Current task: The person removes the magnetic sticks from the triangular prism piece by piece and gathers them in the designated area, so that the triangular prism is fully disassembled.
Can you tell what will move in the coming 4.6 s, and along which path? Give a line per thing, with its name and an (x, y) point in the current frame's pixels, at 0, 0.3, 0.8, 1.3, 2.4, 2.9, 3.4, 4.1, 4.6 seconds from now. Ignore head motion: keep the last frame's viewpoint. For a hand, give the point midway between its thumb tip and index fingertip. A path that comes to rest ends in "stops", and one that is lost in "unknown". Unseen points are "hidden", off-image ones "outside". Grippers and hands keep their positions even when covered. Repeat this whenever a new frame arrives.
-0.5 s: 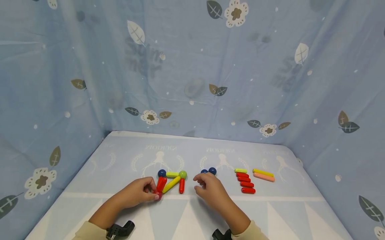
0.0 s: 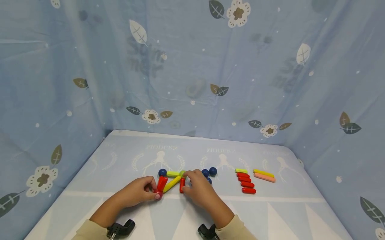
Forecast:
short red magnetic stick: (182, 185) (183, 183) (183, 187) (188, 182) (187, 181) (204, 166) (238, 166) (244, 172) (244, 172)
right hand: (180, 183) (176, 185) (176, 191) (183, 184) (185, 182) (204, 168) (239, 165) (247, 171) (246, 171)

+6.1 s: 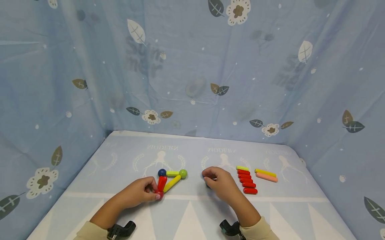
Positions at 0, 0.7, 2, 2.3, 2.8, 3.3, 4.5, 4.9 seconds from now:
short red magnetic stick: (161, 184) (160, 185) (168, 191) (174, 188) (187, 188) (203, 189) (237, 194) (247, 199)
left hand: (156, 195) (156, 194) (156, 195) (156, 195) (156, 195) (156, 195) (157, 188) (160, 184)
right hand: (201, 177) (160, 183) (169, 192) (173, 188) (186, 188) (203, 189) (237, 195) (246, 200)

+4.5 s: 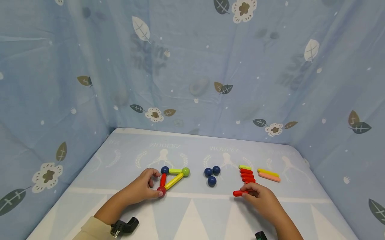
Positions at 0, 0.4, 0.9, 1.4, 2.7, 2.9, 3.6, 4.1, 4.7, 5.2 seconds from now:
short red magnetic stick: (239, 193) (249, 198) (252, 200) (255, 199) stops
right hand: (240, 194) (248, 199) (251, 201) (255, 199) (219, 195) (206, 194) (174, 187) (175, 184) (177, 190) (177, 189)

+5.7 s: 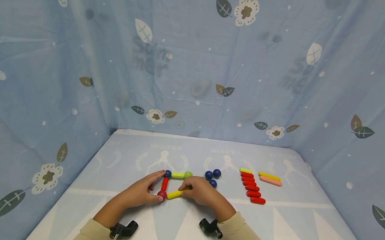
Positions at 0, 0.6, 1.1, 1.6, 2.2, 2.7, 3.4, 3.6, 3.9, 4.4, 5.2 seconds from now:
long yellow magnetic stick: (178, 193) (191, 184) (225, 175) (257, 179) (272, 185) stops
right hand: (178, 194) (191, 185) (226, 176) (259, 179) (274, 184) (275, 186) (278, 186) (279, 186) (279, 186) (278, 181) (220, 182)

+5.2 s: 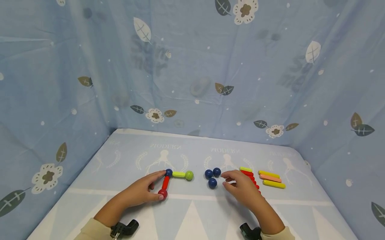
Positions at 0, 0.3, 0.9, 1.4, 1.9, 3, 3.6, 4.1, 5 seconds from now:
green magnetic ball: (189, 175) (189, 175) (189, 176) (189, 180) (188, 179) (188, 183) (190, 179) (204, 172) (221, 175)
short lime green magnetic stick: (179, 174) (179, 174) (179, 174) (178, 177) (181, 175) (180, 179) (181, 182) stops
right hand: (220, 180) (201, 181) (185, 177) (183, 183) (183, 180) (181, 184) (184, 178) (198, 171) (217, 173)

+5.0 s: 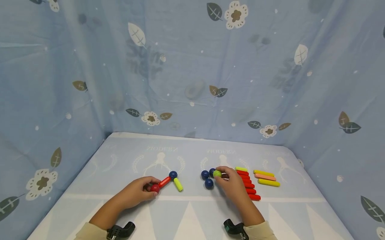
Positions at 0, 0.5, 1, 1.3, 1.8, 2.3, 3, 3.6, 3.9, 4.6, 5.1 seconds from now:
short lime green magnetic stick: (178, 185) (178, 185) (178, 185) (178, 185) (178, 185) (178, 185) (179, 185) (184, 185) (184, 189) (184, 189) (191, 186)
right hand: (213, 173) (214, 179) (213, 180) (216, 174) (194, 177) (180, 181) (174, 192) (180, 187) (180, 191) (180, 190) (187, 188)

